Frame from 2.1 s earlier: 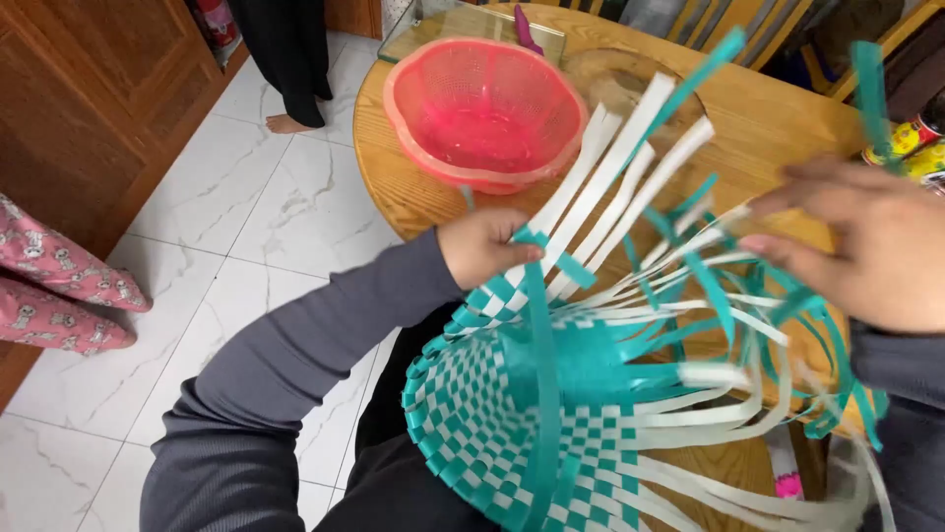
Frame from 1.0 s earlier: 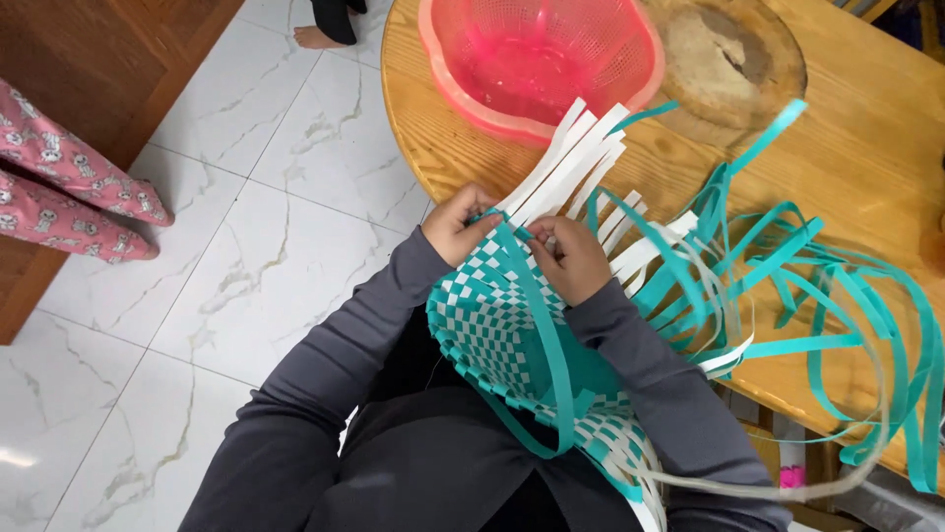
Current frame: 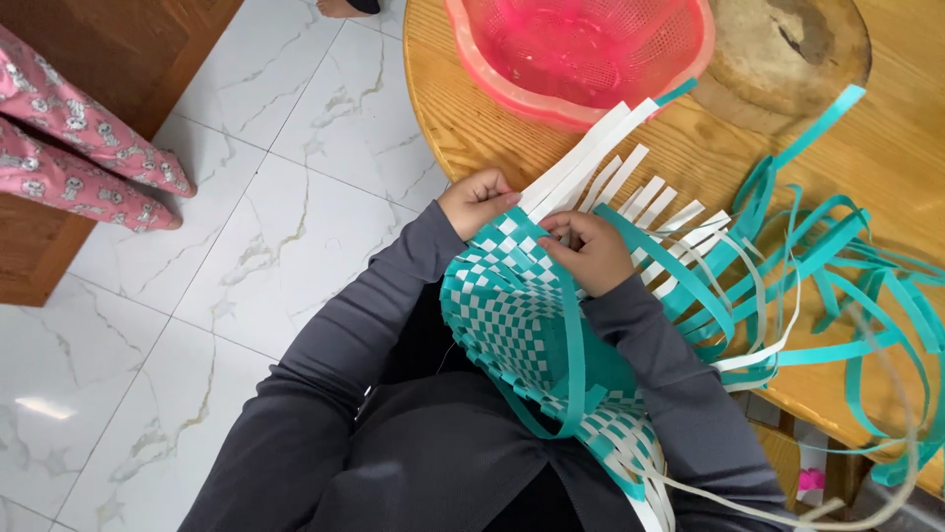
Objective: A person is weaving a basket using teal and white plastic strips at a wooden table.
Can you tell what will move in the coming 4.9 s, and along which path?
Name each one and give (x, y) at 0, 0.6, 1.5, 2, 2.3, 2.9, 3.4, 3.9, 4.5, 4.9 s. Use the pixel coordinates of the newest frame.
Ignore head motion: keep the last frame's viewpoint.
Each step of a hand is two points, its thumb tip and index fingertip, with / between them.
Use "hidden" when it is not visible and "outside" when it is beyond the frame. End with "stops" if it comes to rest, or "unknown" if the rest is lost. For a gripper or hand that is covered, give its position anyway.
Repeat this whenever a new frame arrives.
long teal plastic strip: (574, 337) (573, 335) (574, 334) (577, 338) (573, 337) (556, 331) (538, 328) (541, 314) (554, 299) (575, 293)
left hand: (515, 196)/(512, 197) (521, 209)/(516, 200) (519, 188)/(522, 189) (517, 192)/(515, 198) (516, 193)/(514, 199) (515, 228)/(527, 167) (489, 198)/(470, 187) (512, 172)/(496, 181) (504, 192)/(498, 188) (493, 204)/(497, 201)
right hand: (543, 239)/(543, 224) (543, 235)/(544, 226) (548, 235)/(545, 223) (545, 235)/(545, 221) (548, 234)/(546, 220) (547, 236)/(547, 216) (548, 229)/(547, 219) (538, 281)/(536, 263) (548, 259)/(551, 267) (573, 251)/(579, 256)

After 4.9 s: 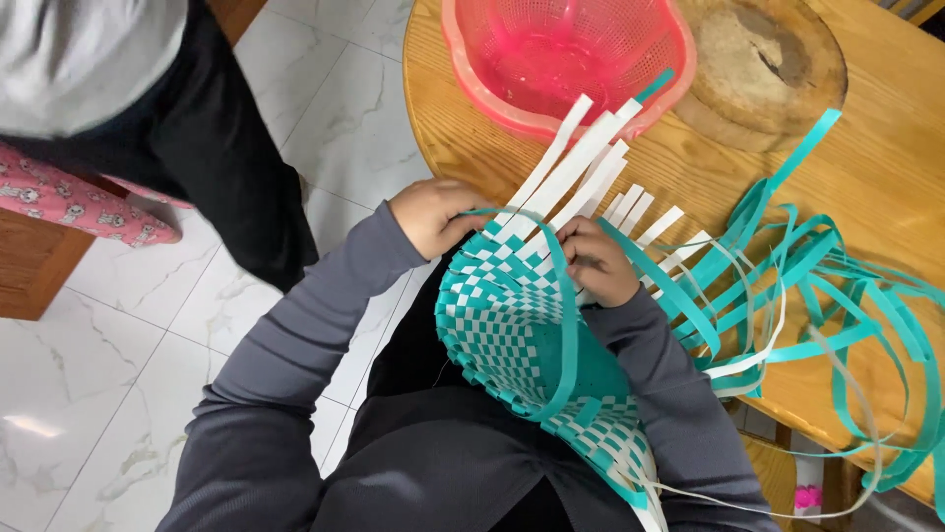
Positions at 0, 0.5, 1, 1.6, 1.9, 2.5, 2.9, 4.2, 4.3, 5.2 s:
long teal plastic strip: (570, 303) (558, 291) (577, 272) (583, 303) (600, 305) (599, 312) (597, 311) (587, 323) stops
left hand: (490, 217)/(494, 214) (562, 120)/(568, 154) (626, 107)/(620, 113) (528, 180)/(526, 174) (495, 222)/(493, 219) (492, 216)/(494, 203) (491, 213)/(489, 208) (495, 217)/(501, 209) stops
right hand: (568, 264)/(574, 269) (566, 238)/(556, 228) (583, 231)/(576, 215) (560, 252)/(552, 246) (567, 256)/(559, 264) (565, 262)/(563, 271) (565, 262)/(564, 273) (550, 264)/(553, 266) stops

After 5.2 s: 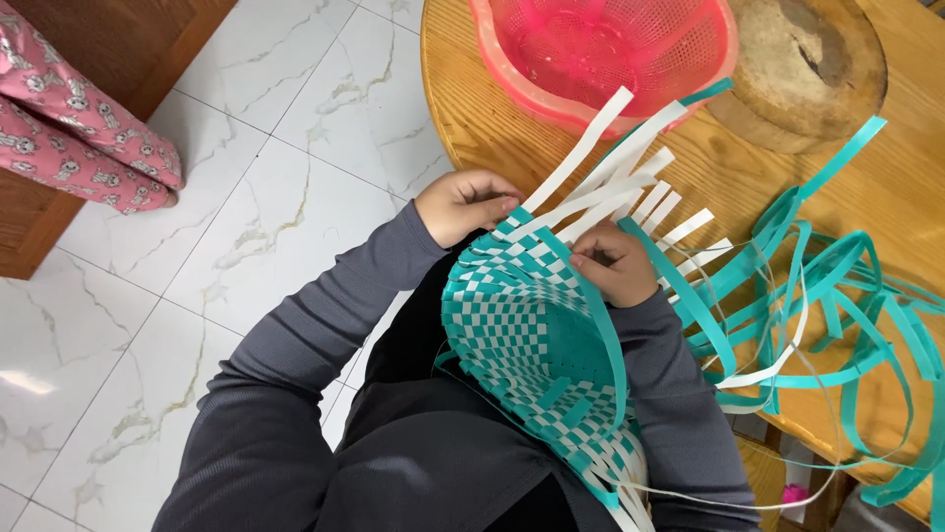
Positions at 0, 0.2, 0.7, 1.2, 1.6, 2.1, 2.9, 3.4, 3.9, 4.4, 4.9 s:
long teal plastic strip: (605, 325) (606, 319) (604, 305) (589, 313) (572, 303) (566, 301) (569, 313) (539, 264) (507, 248) (494, 260) (516, 294)
left hand: (516, 203)/(521, 195) (533, 197)/(537, 174) (679, 157)/(681, 169) (558, 179)/(546, 189) (583, 171)/(573, 178) (548, 136)/(550, 153) (535, 183)/(521, 175) (624, 88)/(618, 109) (626, 81)/(623, 82) (606, 74)/(601, 82) (547, 130)/(543, 138)
right hand: (569, 255)/(569, 257) (575, 251)/(572, 254) (628, 230)/(623, 231) (562, 255)/(562, 256) (568, 252)/(568, 252) (567, 253)/(568, 254) (563, 255)/(566, 247) (558, 263)/(558, 246) (558, 263)/(548, 243) (546, 266)/(542, 251) (549, 268)/(543, 253)

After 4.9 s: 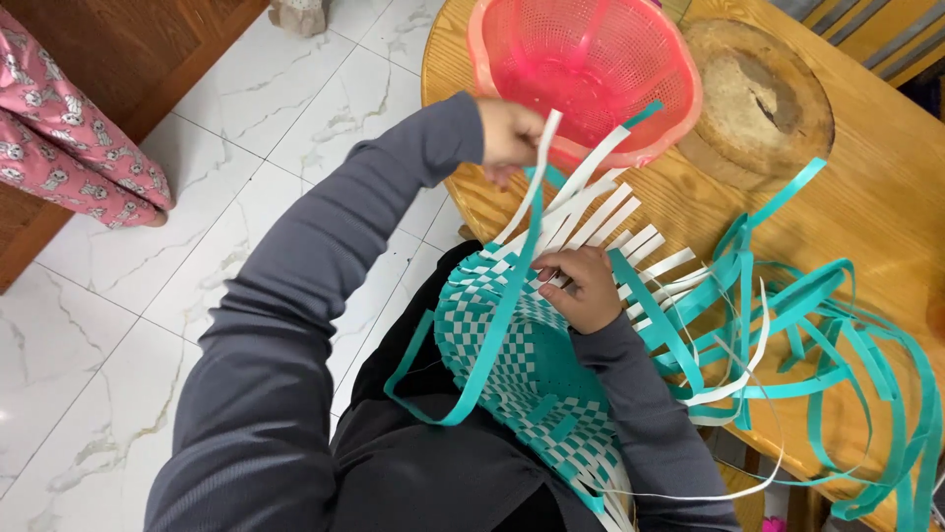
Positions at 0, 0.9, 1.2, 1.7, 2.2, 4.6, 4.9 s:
teal and white woven basket: (532, 362) (531, 363) (529, 365) (527, 364) (528, 363) (545, 338) (549, 336)
long teal plastic strip: (505, 307) (512, 346) (485, 347) (497, 352) (502, 371) hidden (514, 323)
left hand: (536, 157)/(532, 164) (497, 249)/(504, 244) (497, 258)/(508, 240) (501, 248)/(501, 239) (513, 243)/(510, 232) (536, 227)/(527, 210) (569, 230)/(571, 205)
right hand: (537, 282)/(531, 269) (523, 256)/(543, 278) (527, 253)/(546, 284) (527, 260)/(541, 278) (532, 264)/(534, 275) (557, 255)/(554, 255) (588, 243)/(593, 244)

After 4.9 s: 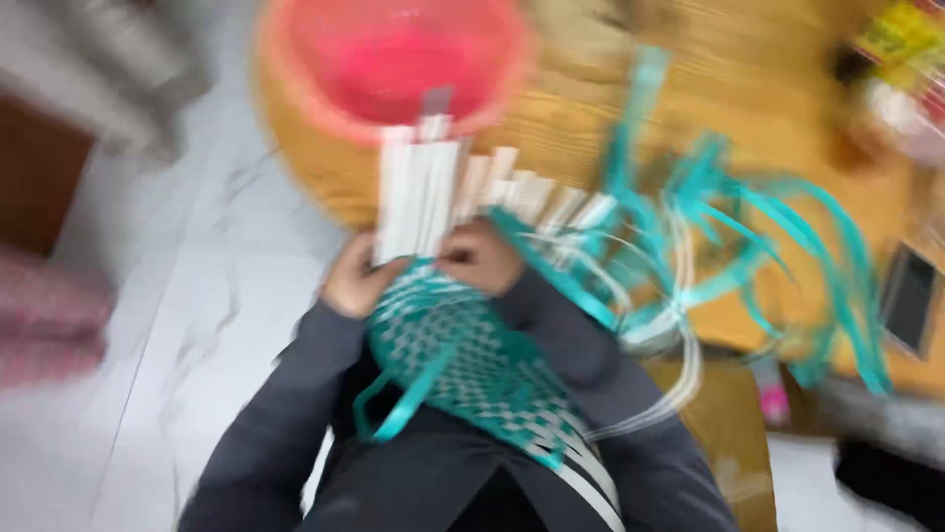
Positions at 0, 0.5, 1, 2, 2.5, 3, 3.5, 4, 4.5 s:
teal and white woven basket: (465, 362) (460, 368) (430, 381) (429, 386) (429, 394) (431, 390) (434, 388) (434, 381) (438, 378)
long teal plastic strip: (428, 377) (446, 392) (420, 403) (419, 409) (467, 432) (474, 408) (472, 388) (470, 355) (477, 342)
left hand: (415, 258)/(400, 237) (387, 284)/(382, 263) (335, 316)/(318, 314) (316, 337)/(315, 328) (315, 316)/(322, 296) (337, 322)/(343, 306) (350, 341)/(342, 315) (346, 299)/(337, 296) (347, 297)/(341, 292)
right hand: (432, 265)/(438, 262) (432, 276)/(435, 280) (381, 296)/(385, 301) (377, 309)/(383, 308) (372, 321)/(385, 313) (381, 336)/(377, 312) (381, 312)/(383, 321) (382, 307)/(393, 310) (385, 308)/(388, 308)

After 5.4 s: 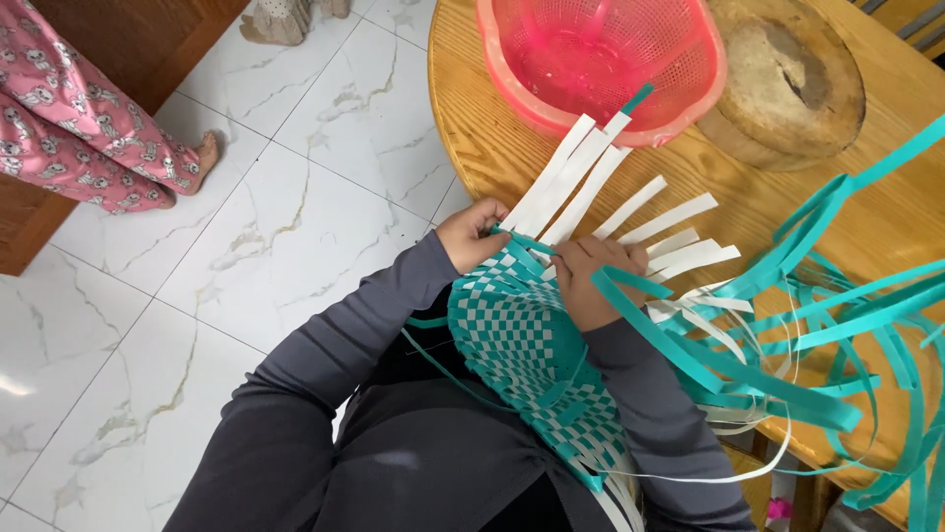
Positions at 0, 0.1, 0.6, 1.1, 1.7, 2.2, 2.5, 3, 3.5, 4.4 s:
long teal plastic strip: (576, 362) (576, 363) (581, 370) (564, 326) (590, 331) (515, 321) (503, 304) (512, 261) (623, 359) (614, 356)
left hand: (504, 235)/(506, 225) (506, 238)/(507, 226) (514, 235)/(506, 227) (521, 235)/(524, 222) (515, 228)/(522, 226) (515, 224)/(518, 224) (517, 225)/(520, 223) (516, 241)/(517, 237) (521, 241)/(521, 234) (525, 243)/(523, 233)
right hand: (552, 258)/(558, 251) (553, 256)/(558, 250) (550, 258)/(543, 261) (537, 251)/(553, 249) (547, 228)/(549, 227) (536, 244)/(549, 243) (529, 249)/(522, 238) (550, 239)/(577, 211) (537, 245)/(549, 241) (540, 246)/(544, 250)

